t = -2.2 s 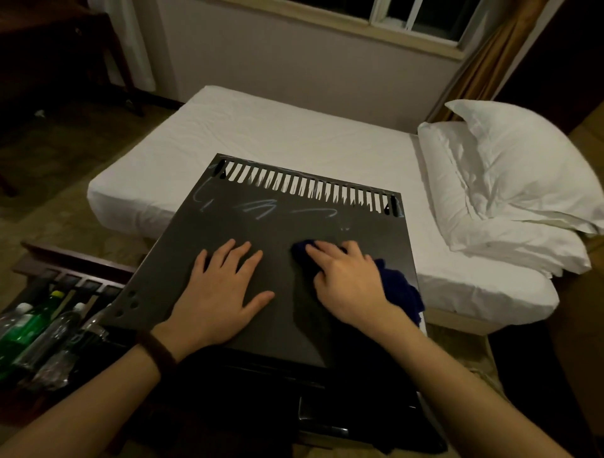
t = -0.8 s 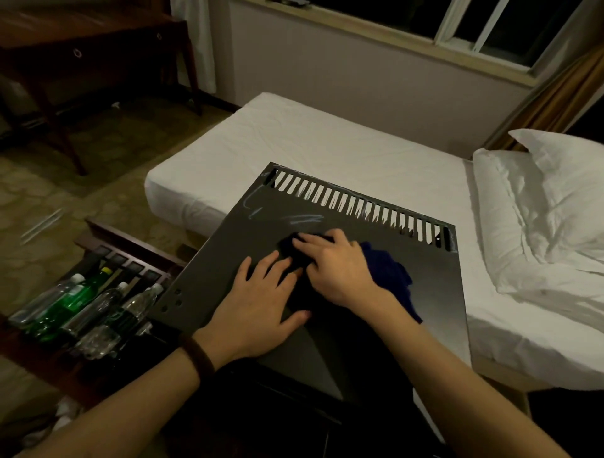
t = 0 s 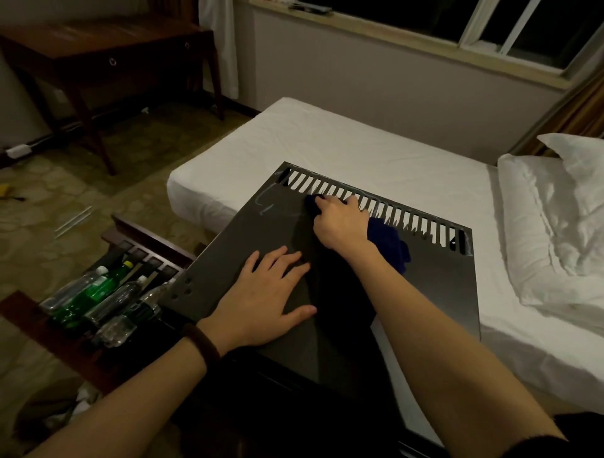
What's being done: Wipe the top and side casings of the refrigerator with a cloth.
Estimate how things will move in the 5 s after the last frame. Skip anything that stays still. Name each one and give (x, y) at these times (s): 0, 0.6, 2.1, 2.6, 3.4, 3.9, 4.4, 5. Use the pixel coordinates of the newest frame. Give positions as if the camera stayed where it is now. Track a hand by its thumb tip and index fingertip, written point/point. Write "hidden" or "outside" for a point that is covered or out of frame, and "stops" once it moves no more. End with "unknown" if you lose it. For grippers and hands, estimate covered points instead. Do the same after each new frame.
dark blue cloth: (376, 244) (342, 222) (331, 198) (396, 233) (414, 242) (431, 243) (446, 261) (468, 299)
left hand: (317, 303)/(315, 257) (270, 246)/(276, 216) (284, 234)/(278, 191) (310, 218)/(301, 184) (310, 219)/(301, 184) (310, 219)/(302, 183) (355, 226)/(354, 190) (374, 275)/(386, 231)
right hand: (319, 213)/(315, 195) (288, 198)/(284, 179) (289, 173)/(290, 165) (359, 199)/(366, 187) (367, 206)/(368, 191) (395, 209)/(394, 195) (414, 220)/(414, 204) (469, 254)/(457, 232)

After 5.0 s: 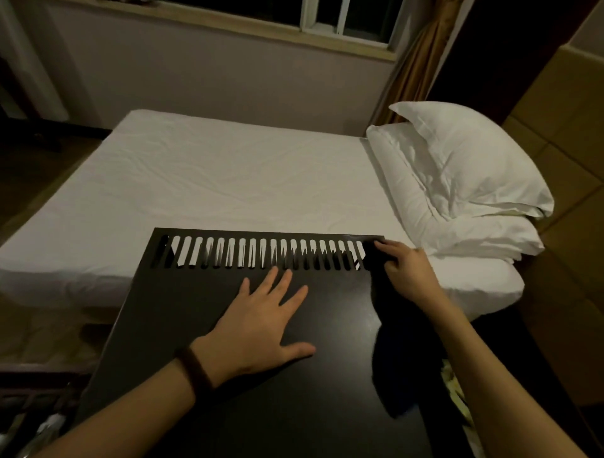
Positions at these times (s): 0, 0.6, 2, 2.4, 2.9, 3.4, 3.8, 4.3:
dark blue cloth: (406, 312) (418, 301) (410, 366) (392, 310) outside outside outside outside
left hand: (317, 346)/(310, 279) (318, 347)/(314, 279) (298, 312)/(298, 268) (169, 313)/(177, 280) (5, 398)/(33, 360) outside outside/(100, 436) outside
right hand: (392, 265)/(374, 243) (371, 263)/(367, 243) (328, 373)/(296, 337) (333, 279)/(319, 251) outside (261, 382)/(250, 329) outside outside

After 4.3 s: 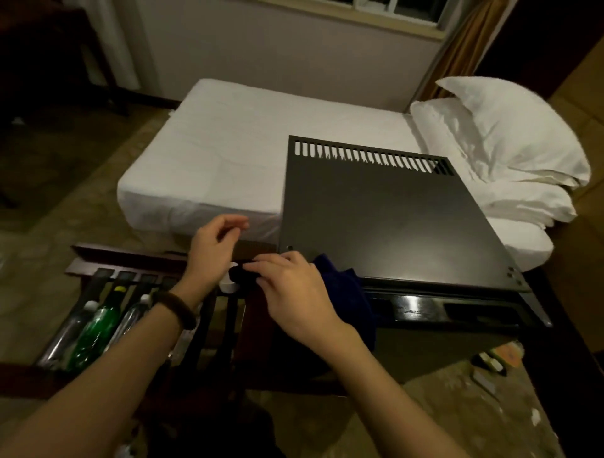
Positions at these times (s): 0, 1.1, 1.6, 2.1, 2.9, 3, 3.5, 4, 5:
dark blue cloth: (335, 300) (173, 261) (224, 239) (260, 284) (274, 260) (276, 252) (284, 199) (284, 178) (272, 268)
left hand: (237, 226)/(248, 219) (191, 246)/(187, 231) (236, 227)/(227, 218) (265, 283)/(271, 261) (274, 253)/(278, 240) (275, 247)/(277, 233) (279, 202)/(282, 196) (283, 175)/(286, 173) (272, 266)/(273, 254)
right hand: (258, 273)/(241, 257) (197, 246)/(194, 231) (314, 227)/(310, 215) (282, 217)/(290, 193) (284, 218)/(291, 194) (284, 218)/(290, 195) (288, 215)/(295, 191) (282, 210)/(291, 190) (286, 214)/(290, 192)

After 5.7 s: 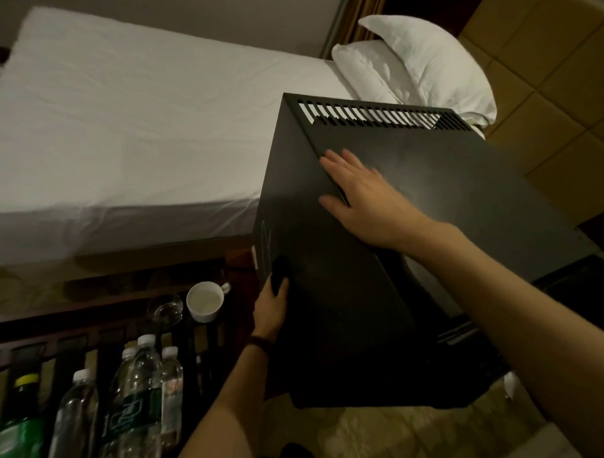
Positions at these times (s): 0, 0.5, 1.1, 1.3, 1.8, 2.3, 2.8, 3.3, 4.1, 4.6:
dark blue cloth: (281, 279) (287, 333) (294, 332) (314, 349) (294, 338) (280, 352) (267, 297) (265, 284) (261, 283) (254, 197)
left hand: (288, 277)/(281, 270) (297, 328)/(289, 317) (302, 332)/(291, 320) (328, 354)/(307, 322) (299, 342)/(289, 327) (285, 342)/(280, 341) (272, 293)/(270, 293) (268, 282)/(266, 282) (264, 285)/(262, 289) (263, 193)/(265, 192)
right hand: (318, 195)/(317, 149) (298, 228)/(274, 199) (332, 244)/(315, 208) (340, 247)/(314, 225) (341, 247)/(308, 223) (343, 246)/(307, 226) (335, 250)/(297, 231) (331, 249)/(294, 228) (335, 255)/(300, 238) (352, 270)/(319, 244)

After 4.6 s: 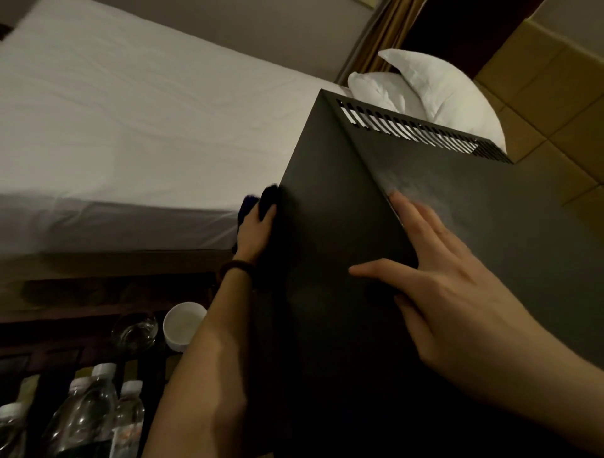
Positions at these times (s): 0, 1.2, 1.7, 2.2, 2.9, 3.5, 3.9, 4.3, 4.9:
dark blue cloth: (262, 210) (373, 353) (390, 233) outside outside outside outside outside outside
left hand: (274, 207)/(275, 205) (398, 353)/(360, 309) (410, 213)/(375, 218) outside outside outside outside outside outside
right hand: (396, 320)/(355, 279) (412, 249)/(397, 184) (558, 289)/(571, 243) outside outside outside outside outside outside

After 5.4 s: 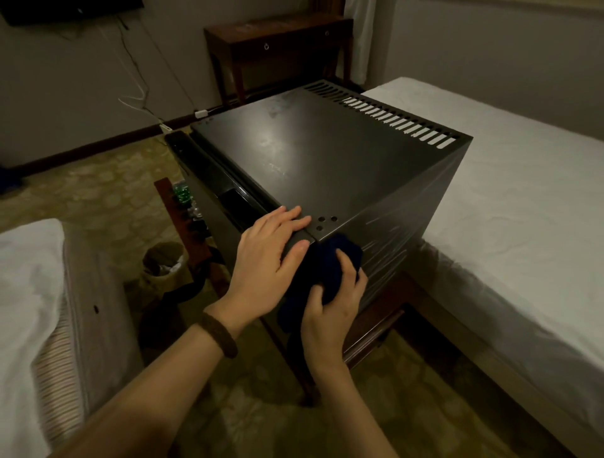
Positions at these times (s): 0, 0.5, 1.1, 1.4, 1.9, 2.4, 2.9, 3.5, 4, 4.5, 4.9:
dark blue cloth: (323, 276) (370, 245) (323, 302) (315, 331) (320, 323) (362, 255) (374, 245) (385, 236) (440, 199) (444, 203) (430, 215)
left hand: (306, 234)/(310, 209) (316, 247)/(316, 214) (311, 260)/(312, 217) (311, 260)/(312, 216) (313, 257)/(311, 216) (314, 248)/(316, 216) (336, 238)/(315, 217) (352, 277)/(331, 247) (358, 275)/(322, 252) (362, 272)/(330, 252) (350, 286)/(327, 266)
right hand: (314, 277)/(328, 243) (369, 234)/(395, 208) (312, 295)/(343, 262) (316, 315)/(341, 290) (317, 309)/(342, 281) (353, 254)/(382, 221) (355, 254)/(387, 214) (377, 252)/(388, 208) (432, 192)/(458, 160) (438, 193)/(461, 160) (428, 202)/(448, 169)

